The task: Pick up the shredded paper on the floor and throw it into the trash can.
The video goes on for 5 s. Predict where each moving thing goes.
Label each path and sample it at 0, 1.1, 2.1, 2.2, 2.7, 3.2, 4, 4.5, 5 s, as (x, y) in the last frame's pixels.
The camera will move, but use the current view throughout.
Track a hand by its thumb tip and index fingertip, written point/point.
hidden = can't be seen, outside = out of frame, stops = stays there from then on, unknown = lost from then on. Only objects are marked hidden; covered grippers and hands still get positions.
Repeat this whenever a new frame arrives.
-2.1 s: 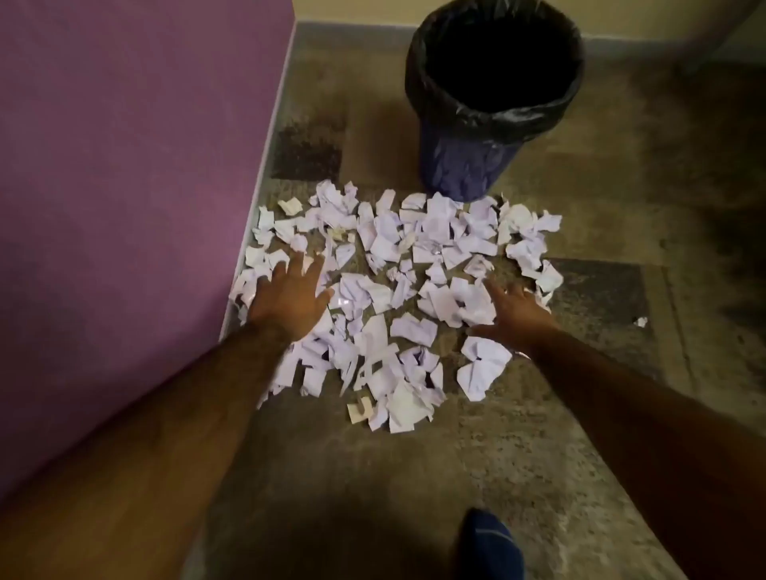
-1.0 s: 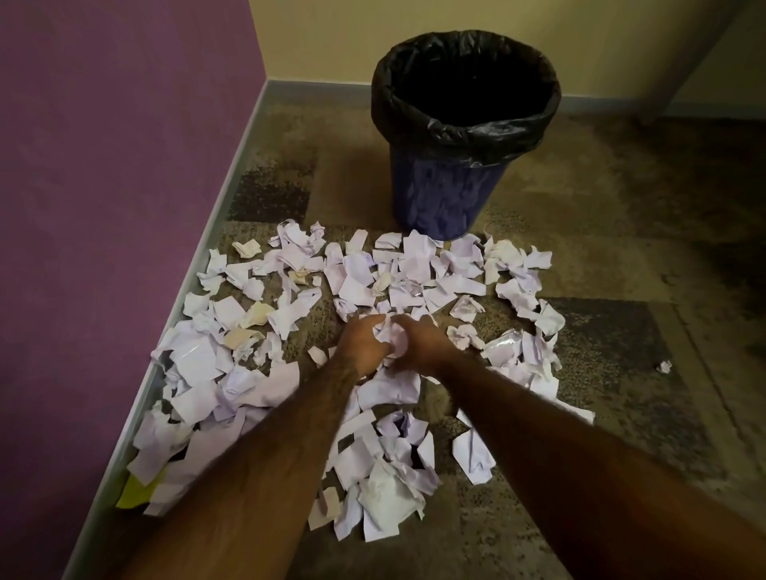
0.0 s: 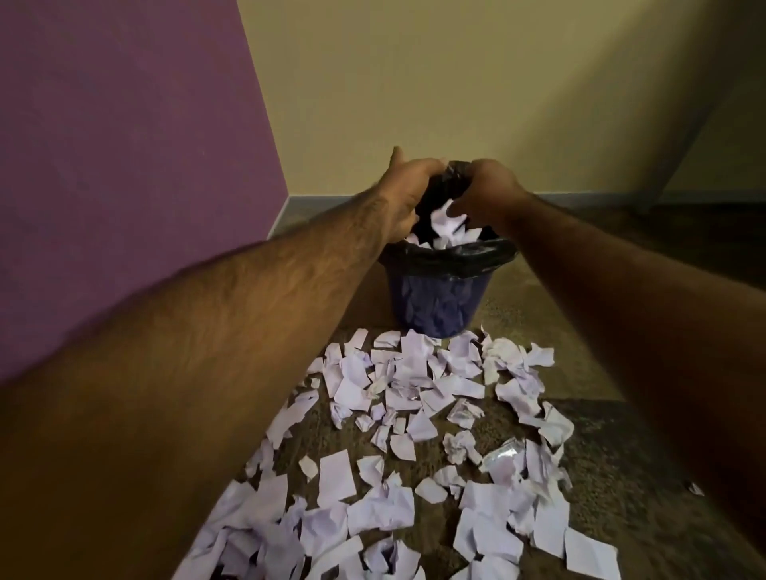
bunch of paper scraps: hidden (366, 453) (387, 440) (387, 440) (366, 428) (374, 383) (400, 231) hidden hidden
bunch of paper scraps: hidden hidden hidden hidden hidden hidden (425, 363) (416, 374) (393, 377)
left hand: (444, 171)/(401, 153) (338, 499)/(377, 466) (336, 483)/(306, 433) (349, 488)/(308, 436) (380, 439)/(336, 402) (384, 376)/(378, 366) (409, 168)/(415, 177) (348, 362)/(313, 357) (388, 382)/(366, 359)
right hand: (453, 212)/(461, 194) (457, 462)/(456, 404) (483, 443)/(487, 394) (475, 461)/(471, 394) (389, 481)/(387, 400) (379, 422)/(376, 387) (450, 203)/(462, 182) (501, 380)/(545, 335) (404, 419)/(409, 350)

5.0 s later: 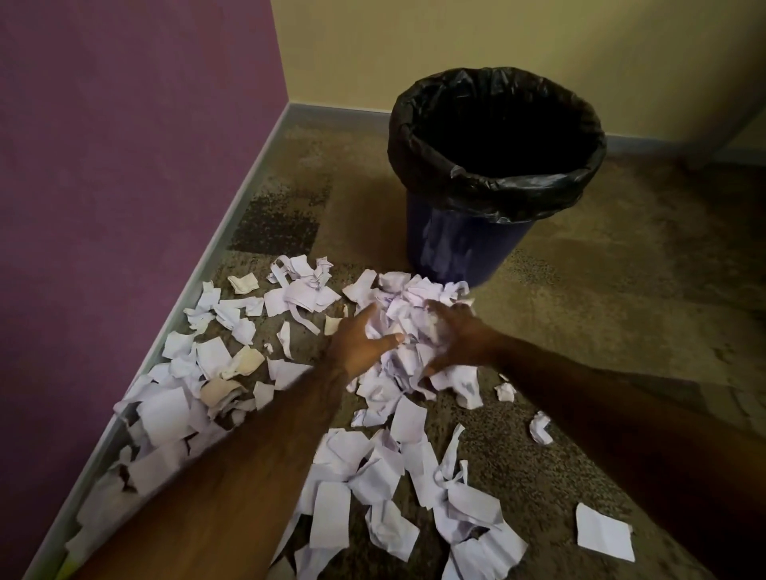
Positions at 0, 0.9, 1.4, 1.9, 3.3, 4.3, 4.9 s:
bunch of paper scraps: (407, 329) (486, 162) (467, 153) hidden hidden hidden hidden
bunch of paper scraps: hidden (424, 379) (424, 379) (424, 379) (430, 367) (402, 364) (400, 357)
left hand: (403, 335)/(376, 306) (509, 103)/(523, 106) outside/(473, 9) (492, 544)/(504, 490) (424, 434)/(426, 392) (364, 364)/(325, 363) (394, 340)/(407, 350)
right hand: (419, 378)/(427, 301) (483, 179)/(472, 153) (531, 93)/(552, 33) (633, 388)/(640, 379) (500, 394)/(502, 395) (441, 384)/(425, 327) (397, 387)/(388, 357)

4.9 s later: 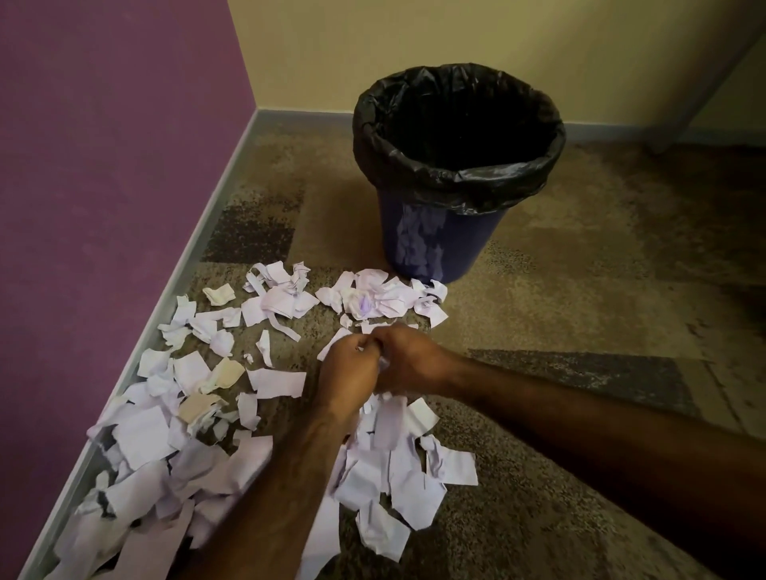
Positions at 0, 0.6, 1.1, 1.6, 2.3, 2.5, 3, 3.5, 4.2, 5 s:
bunch of paper scraps: (377, 356) (435, 101) hidden hidden hidden hidden hidden hidden hidden hidden
bunch of paper scraps: hidden (388, 346) (388, 346) (355, 351) (347, 299) (369, 154) (452, 68) hidden hidden hidden
bunch of paper scraps: hidden hidden (362, 293) (362, 293) (362, 293) (362, 293) (362, 293) (362, 293) (331, 316) (293, 347)
left hand: (371, 339)/(385, 349) outside (342, 332)/(319, 321) (362, 364)/(343, 330) (358, 293)/(367, 283) (389, 156)/(401, 150) (444, 92)/(426, 66) (383, 147)/(399, 125) (283, 356)/(277, 334) (310, 407)/(329, 368)
right hand: (377, 387)/(367, 357) (451, 100)/(484, 44) (422, 321)/(423, 284) (375, 400)/(351, 327) (351, 332)/(344, 304) (379, 207)/(372, 195) (458, 109)/(466, 92) (407, 122)/(397, 122) (372, 320)/(370, 303) (399, 333)/(386, 319)

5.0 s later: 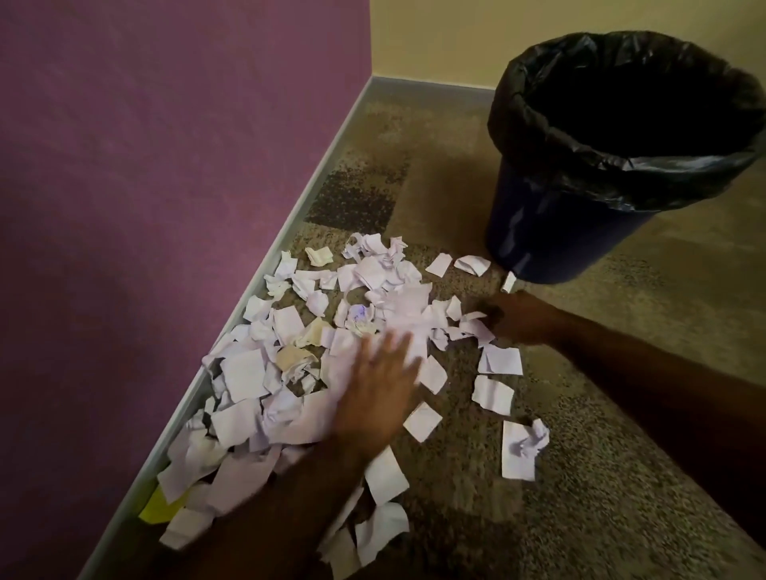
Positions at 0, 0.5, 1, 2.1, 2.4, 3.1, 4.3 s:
bunch of paper scraps: (389, 321) (379, 336) (372, 344) (587, 106) (682, 64) hidden hidden
bunch of paper scraps: hidden hidden hidden (423, 302) (423, 302) (368, 296) (466, 182)
left hand: (398, 383)/(421, 349) (335, 334)/(303, 313) (367, 384)/(334, 314) (543, 124)/(545, 124) (649, 79)/(633, 74) (326, 292)/(308, 294) (481, 171)/(480, 172)
right hand: (496, 328)/(481, 310) (472, 341)/(462, 291) (419, 392)/(395, 301) (561, 166)/(556, 118) (622, 119)/(650, 94) (417, 288)/(425, 232) (481, 186)/(479, 169)

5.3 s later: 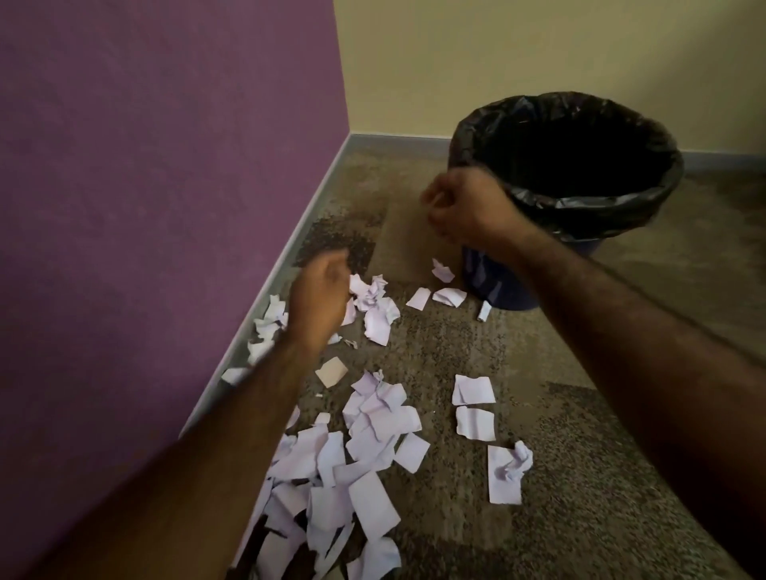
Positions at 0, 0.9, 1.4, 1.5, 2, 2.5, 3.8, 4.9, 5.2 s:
bunch of paper scraps: hidden (210, 497) (210, 497) (210, 497) (218, 483) (271, 442) (311, 367) (548, 182) hidden
left hand: (340, 286)/(337, 267) (357, 421)/(366, 381) (394, 391)/(384, 353) (320, 383)/(292, 347) (209, 479)/(182, 487) (248, 541)/(213, 541) (295, 355)/(298, 335) (551, 63)/(562, 93) (396, 198)/(415, 206)
right hand: (434, 229)/(430, 224) (476, 386)/(497, 383) (494, 387)/(506, 395) (477, 384)/(483, 390) (440, 371)/(449, 377) (418, 374)/(427, 369) (306, 403)/(309, 353) (561, 136)/(586, 114) (479, 151)/(474, 148)

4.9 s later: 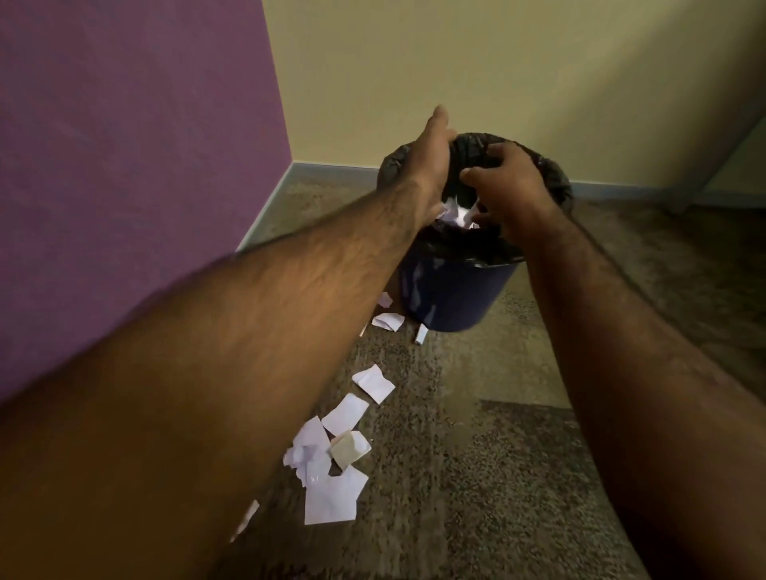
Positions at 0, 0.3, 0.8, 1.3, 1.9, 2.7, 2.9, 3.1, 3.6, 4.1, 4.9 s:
bunch of paper scraps: hidden (205, 364) (205, 364) (205, 364) (193, 358) (199, 371) (188, 365) (182, 321) (445, 165) hidden hidden
white and yellow paper scraps: (329, 452) (329, 452) (329, 452) (329, 452) (329, 452) (329, 452) (329, 452) (329, 452) (329, 452) (329, 452) (291, 463)
left hand: (446, 112)/(463, 137) (317, 230)/(339, 237) (186, 462)/(171, 453) (206, 454)/(185, 447) (213, 453)/(186, 442) (235, 366)/(229, 343) (234, 351)/(227, 330) (238, 299)/(233, 280) (464, 63)/(474, 99) (224, 348)/(219, 334) (237, 425)/(204, 416)
right hand: (464, 175)/(486, 155) (391, 187)/(388, 184) (371, 363)/(391, 340) (339, 333)/(351, 330) (300, 358)/(302, 352) (254, 413)/(249, 353) (246, 400)/(238, 345) (253, 347)/(241, 312) (450, 142)/(480, 86) (336, 274)/(337, 235) (325, 459)/(302, 375)

